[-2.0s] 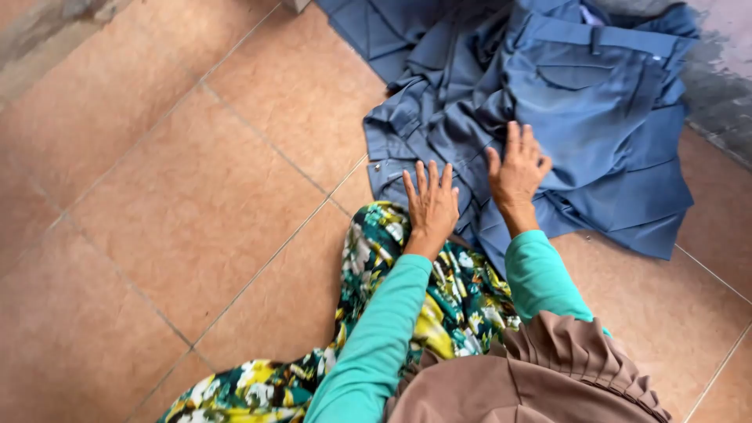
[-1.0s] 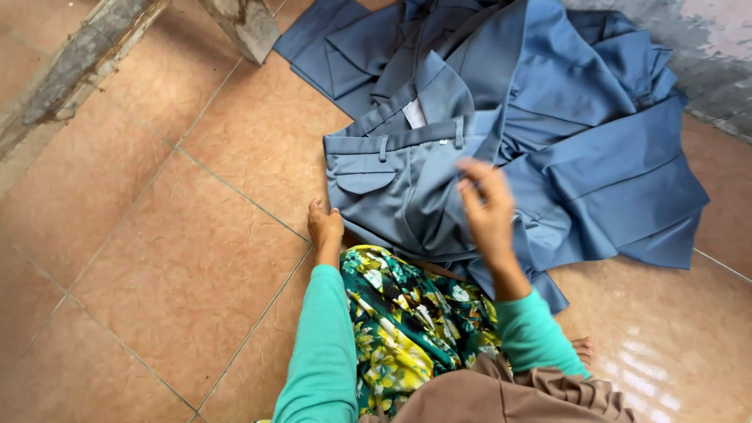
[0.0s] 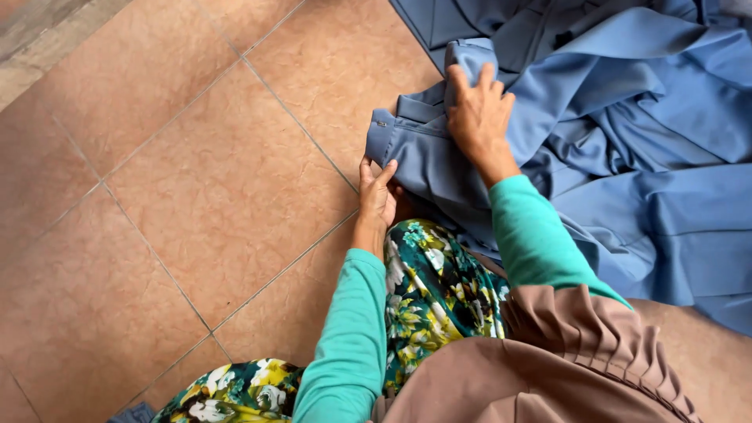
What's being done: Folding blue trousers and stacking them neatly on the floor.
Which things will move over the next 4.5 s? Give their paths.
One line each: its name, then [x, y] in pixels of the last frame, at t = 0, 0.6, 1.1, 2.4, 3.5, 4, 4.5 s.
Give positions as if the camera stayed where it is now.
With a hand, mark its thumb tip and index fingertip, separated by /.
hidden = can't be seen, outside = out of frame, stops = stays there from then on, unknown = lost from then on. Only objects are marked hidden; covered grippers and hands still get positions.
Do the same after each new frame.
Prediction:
blue trousers with flap pocket: [493, 135] [396, 178] [430, 196] [267, 244] [215, 273] [189, 297] [172, 309]
left hand: [395, 162]/[374, 147] [290, 216]/[250, 202] [302, 221]/[303, 229] [162, 329]/[184, 318] [150, 335]/[176, 314] [208, 323]/[228, 328] [208, 329]/[229, 323]
right hand: [455, 109]/[454, 72] [357, 213]/[323, 211] [353, 260]/[350, 249] [298, 280]/[301, 281] [341, 255]/[334, 247] [292, 260]/[280, 252] [270, 270]/[273, 267]

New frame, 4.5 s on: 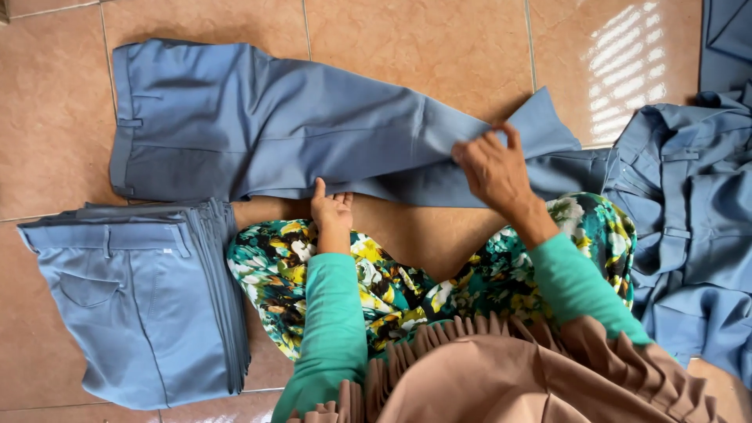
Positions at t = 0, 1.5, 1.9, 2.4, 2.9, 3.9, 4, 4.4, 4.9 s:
blue trousers with flap pocket: [347, 132] [329, 73] [354, 116] [359, 117] [368, 120] [463, 122] [496, 126] [403, 119] [386, 120]
left hand: [320, 173]/[328, 180] [243, 69]/[235, 82] [353, 177]/[360, 193] [394, 180]/[395, 175] [401, 191]/[396, 192] [482, 208]/[499, 173] [507, 206]/[528, 177] [377, 139]/[397, 138] [389, 166]/[385, 143]
right hand: [457, 154]/[458, 153] [611, 53]/[599, 54] [585, 158]/[567, 145] [565, 158]/[589, 136] [568, 155]/[590, 136] outside outside [436, 144]/[439, 111] [539, 153]/[569, 131]

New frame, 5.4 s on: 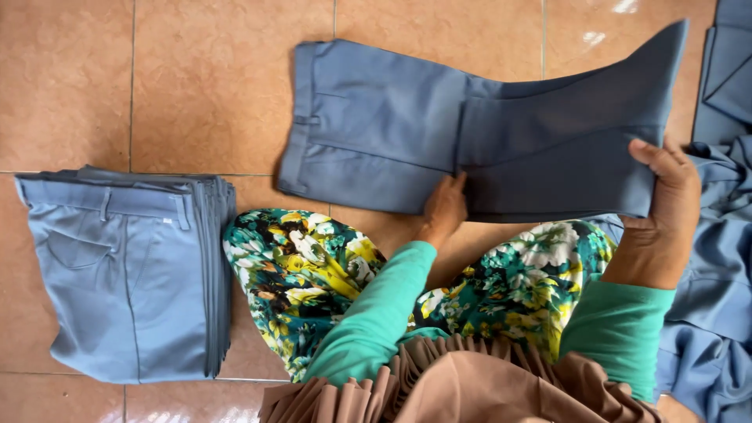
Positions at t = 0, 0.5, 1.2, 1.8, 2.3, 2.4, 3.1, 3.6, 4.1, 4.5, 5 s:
blue trousers with flap pocket: [470, 141] [443, 140] [425, 145] [405, 157] [372, 167] [353, 173] [414, 139] [404, 148] [407, 163] [414, 182] [81, 239]
left hand: [459, 195]/[463, 171] [346, 141]/[347, 153] [366, 186]/[336, 174] [356, 192]/[360, 188] [339, 200]/[331, 184] [334, 187]/[303, 163] [402, 191]/[405, 192] [384, 203]/[356, 203] [404, 221]/[391, 221] [368, 225]/[367, 214] [76, 364]/[53, 340]
right hand: [633, 145]/[638, 116] [406, 166]/[412, 133] [440, 231]/[460, 178] [437, 235]/[444, 186] [427, 232]/[413, 195] [411, 232]/[402, 217] [441, 207]/[437, 201] [446, 206]/[460, 192] [464, 176]/[471, 169] [499, 131]/[504, 132] [168, 101]/[172, 83]

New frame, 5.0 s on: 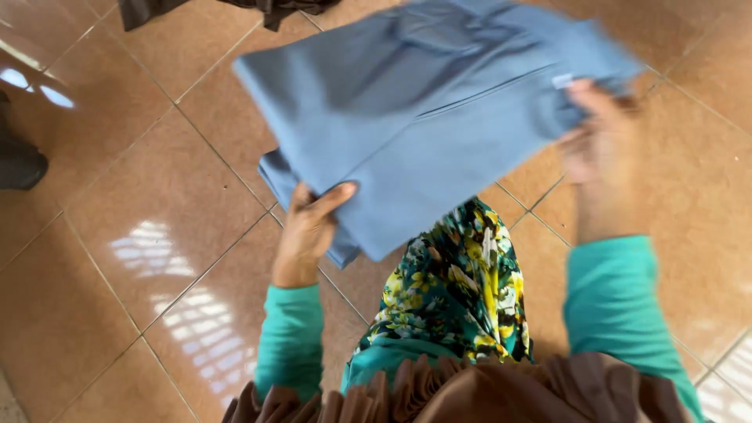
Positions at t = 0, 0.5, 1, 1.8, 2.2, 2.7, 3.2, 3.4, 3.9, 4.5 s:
blue trousers with flap pocket: [423, 118] [358, 154] [352, 153] [352, 153] [352, 153] [352, 153] hidden hidden hidden hidden
left hand: [353, 186]/[342, 160] [317, 225]/[287, 217] [383, 171]/[371, 144] [510, 175]/[509, 143] [540, 193]/[543, 162] [623, 264]/[635, 236] outside outside outside outside
right hand: [571, 85]/[589, 77] [441, 143]/[463, 118] [429, 146]/[431, 113] [516, 178]/[535, 147] [553, 201]/[578, 171] [642, 274]/[675, 257] outside outside outside outside

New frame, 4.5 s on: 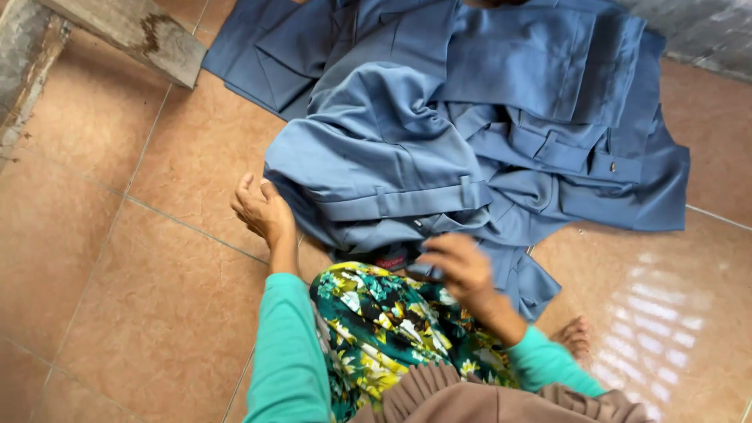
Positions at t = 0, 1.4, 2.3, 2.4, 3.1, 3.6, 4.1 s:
blue trousers: [382, 147] [344, 162] [262, 260] [267, 257] [243, 307] [217, 365] [196, 409]
left hand: [263, 181]/[251, 177] [326, 269]/[316, 248] [232, 372]/[239, 375] [229, 381]/[240, 379] outside [219, 414]/[249, 397] outside
right hand: [444, 258]/[420, 261] [402, 120]/[405, 111] [226, 345]/[204, 343] [251, 377]/[228, 371] [276, 367]/[250, 374] [251, 417]/[239, 412] [263, 396]/[254, 398]

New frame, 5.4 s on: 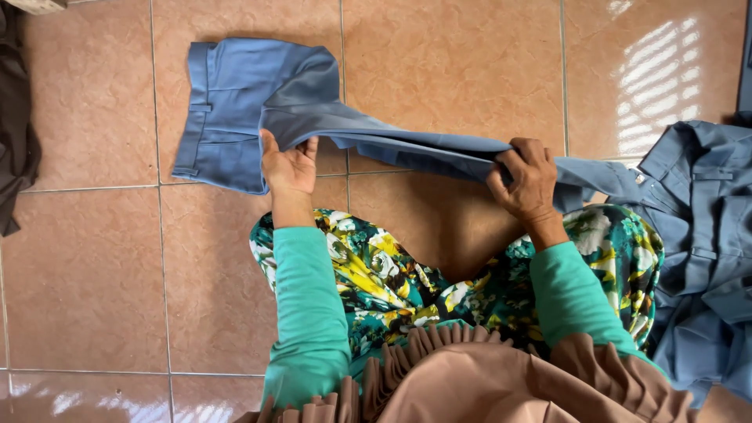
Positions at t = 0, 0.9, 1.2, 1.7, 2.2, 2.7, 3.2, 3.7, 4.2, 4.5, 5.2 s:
blue trousers: [358, 129] [355, 126] [395, 81] [382, 127] [388, 125] [385, 126] [386, 127] [388, 129] [490, 135] [528, 149] [408, 132]
left hand: [257, 129]/[284, 123] [242, 108]/[264, 102] [236, 111]/[249, 102] [326, 158]/[327, 177] [403, 188]/[406, 178] [405, 191]/[405, 188] [403, 193]/[401, 189] [408, 195]/[411, 170] [493, 199]/[487, 172] [535, 203]/[532, 190] [399, 164]/[396, 166]
right hand: [494, 168]/[498, 161] [585, 117]/[572, 90] [622, 90]/[598, 103] [599, 161]/[587, 145] [578, 160]/[602, 152] [583, 155]/[614, 138] [591, 165]/[613, 144] [570, 166]/[588, 166] [739, 148]/[750, 140] [742, 138]/[741, 96] [546, 161]/[570, 143]

